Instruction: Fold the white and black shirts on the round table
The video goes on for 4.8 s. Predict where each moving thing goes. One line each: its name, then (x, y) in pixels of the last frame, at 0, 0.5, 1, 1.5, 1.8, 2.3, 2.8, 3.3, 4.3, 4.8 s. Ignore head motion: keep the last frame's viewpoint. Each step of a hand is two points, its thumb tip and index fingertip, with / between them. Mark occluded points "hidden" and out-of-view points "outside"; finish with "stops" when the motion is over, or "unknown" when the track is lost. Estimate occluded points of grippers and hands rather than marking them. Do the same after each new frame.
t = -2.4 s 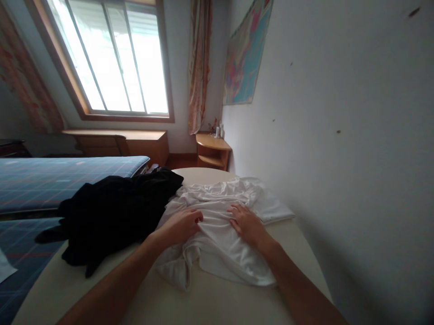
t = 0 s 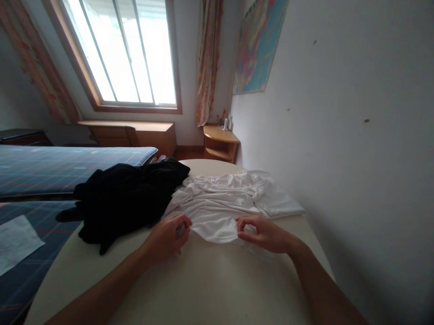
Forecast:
left hand: (187, 230)/(189, 229) (184, 230)/(189, 229) (186, 228)/(189, 226) (189, 234)/(196, 236) (193, 234)/(198, 237) (193, 243)/(196, 242) (192, 227)/(192, 229) (193, 240)/(198, 235) (194, 229)/(193, 230) (193, 228)/(193, 229)
right hand: (238, 235)/(241, 237) (235, 243)/(237, 240) (237, 238)/(238, 239) (234, 234)/(236, 237) (236, 228)/(237, 230) (236, 229)/(235, 232) (231, 249)/(229, 235) (235, 230)/(234, 235) (237, 235)/(235, 235) (239, 240)/(239, 237)

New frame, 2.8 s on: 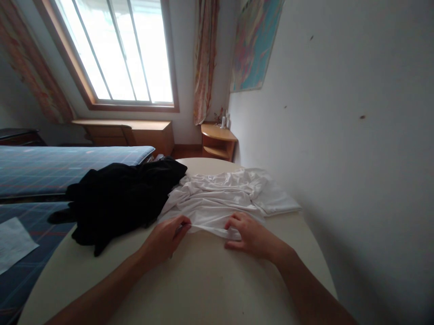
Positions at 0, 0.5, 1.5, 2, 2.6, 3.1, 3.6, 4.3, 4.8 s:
white T-shirt: (212, 207) (212, 207) (212, 206) (212, 206) (213, 203) (213, 211) (213, 231) (213, 236) (217, 236)
left hand: (189, 226)/(189, 228) (190, 238)/(195, 234) (191, 228)/(190, 229) (189, 227)/(189, 227) (188, 225)/(189, 225) (181, 239)/(189, 242) (196, 278)/(208, 272) (190, 290)/(208, 261) (192, 259)/(202, 242)
right hand: (228, 247)/(226, 233) (232, 228)/(231, 233) (234, 233)/(232, 233) (236, 238)/(236, 235) (237, 220)/(239, 221) (239, 247)/(237, 240) (228, 251)/(226, 245) (235, 293)/(225, 240) (242, 292)/(240, 263)

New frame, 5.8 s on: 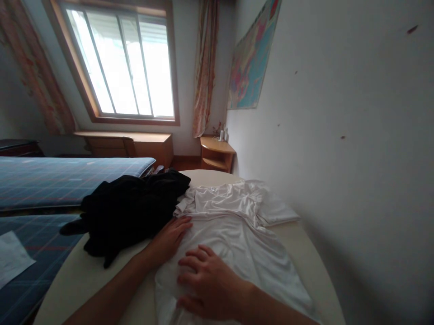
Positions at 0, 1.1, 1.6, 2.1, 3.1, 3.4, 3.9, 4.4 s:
white T-shirt: (225, 244) (223, 243) (223, 246) (224, 249) (220, 247) (216, 254) (219, 242) (223, 237)
left hand: (185, 231)/(194, 226) (185, 227)/(188, 227) (200, 247)/(208, 231) (198, 279)/(207, 249) (213, 218)/(213, 212) (208, 243)/(205, 228) (212, 214)/(213, 203) (207, 208)/(203, 199)
right hand: (179, 305)/(181, 284) (177, 324)/(165, 286) (197, 317)/(190, 303) (239, 315)/(228, 270) (224, 224)/(227, 212) (213, 248)/(220, 227) (221, 227)/(223, 212) (248, 198)/(249, 192)

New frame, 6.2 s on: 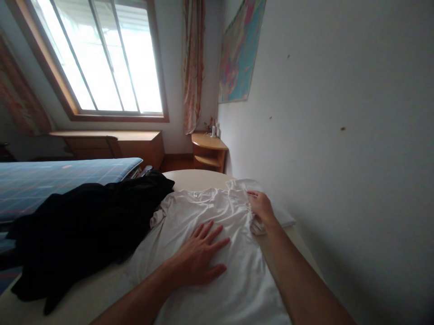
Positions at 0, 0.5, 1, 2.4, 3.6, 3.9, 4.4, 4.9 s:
left hand: (221, 271)/(232, 240) outside/(265, 307) outside (215, 227)/(219, 212) (209, 220)/(213, 210) (208, 220)/(211, 205) (208, 220)/(215, 210) (208, 220)/(214, 208)
right hand: (251, 197)/(247, 192) (242, 198)/(243, 195) (254, 199)/(248, 190) (254, 183)/(253, 179) (232, 204)/(232, 205) (231, 199)/(228, 202) (236, 224)/(228, 220) (231, 210)/(224, 207)

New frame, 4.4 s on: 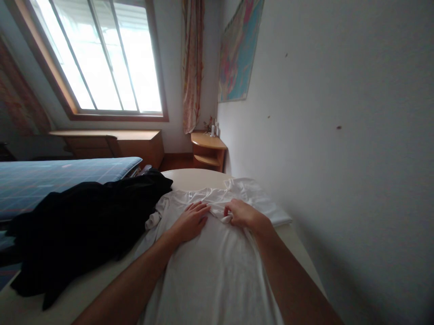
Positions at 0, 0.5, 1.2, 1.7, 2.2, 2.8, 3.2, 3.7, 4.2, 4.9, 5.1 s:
left hand: (206, 218)/(213, 208) (205, 218)/(212, 206) (206, 218)/(212, 206) (204, 213)/(211, 207) (206, 214)/(212, 207) (205, 209)/(208, 211) (205, 213)/(210, 211) (201, 211)/(208, 208) (203, 214)/(212, 209) (206, 224)/(210, 207) (204, 218)/(202, 203)
right hand: (233, 222)/(225, 218) (229, 208)/(222, 205) (228, 219)/(220, 216) (226, 236)/(223, 229) (223, 212)/(217, 203) (223, 205)/(222, 196) (224, 204)/(222, 197) (236, 223)/(236, 216) (247, 225)/(243, 225) (213, 208)/(214, 199) (212, 208)/(215, 198)

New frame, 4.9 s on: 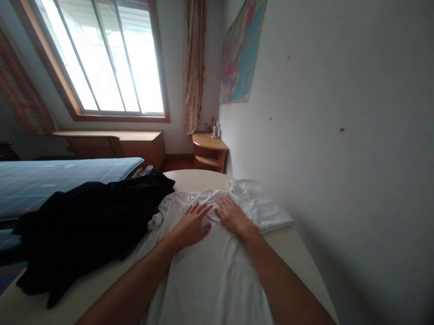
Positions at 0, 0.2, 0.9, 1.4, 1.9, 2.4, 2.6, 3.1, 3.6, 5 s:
white T-shirt: (210, 251) (210, 251) (210, 254) (210, 253) (211, 254) (210, 254) (208, 253) (200, 253) (194, 252) (199, 254)
left hand: (208, 225)/(213, 208) (206, 219)/(204, 204) (210, 227)/(218, 218) (209, 223)/(217, 219) (216, 234)/(225, 222) (215, 235)/(225, 224) (215, 224)/(222, 215) (212, 214)/(218, 212) (202, 203)/(207, 207) (208, 211)/(212, 209)
right hand: (215, 209)/(216, 200) (214, 209)/(217, 199) (227, 228)/(226, 222) (230, 236)/(227, 227) (250, 222)/(256, 231) (247, 219)/(249, 224) (234, 219)/(235, 222) (217, 243)/(219, 239) (209, 253)/(205, 236) (226, 241)/(229, 244)

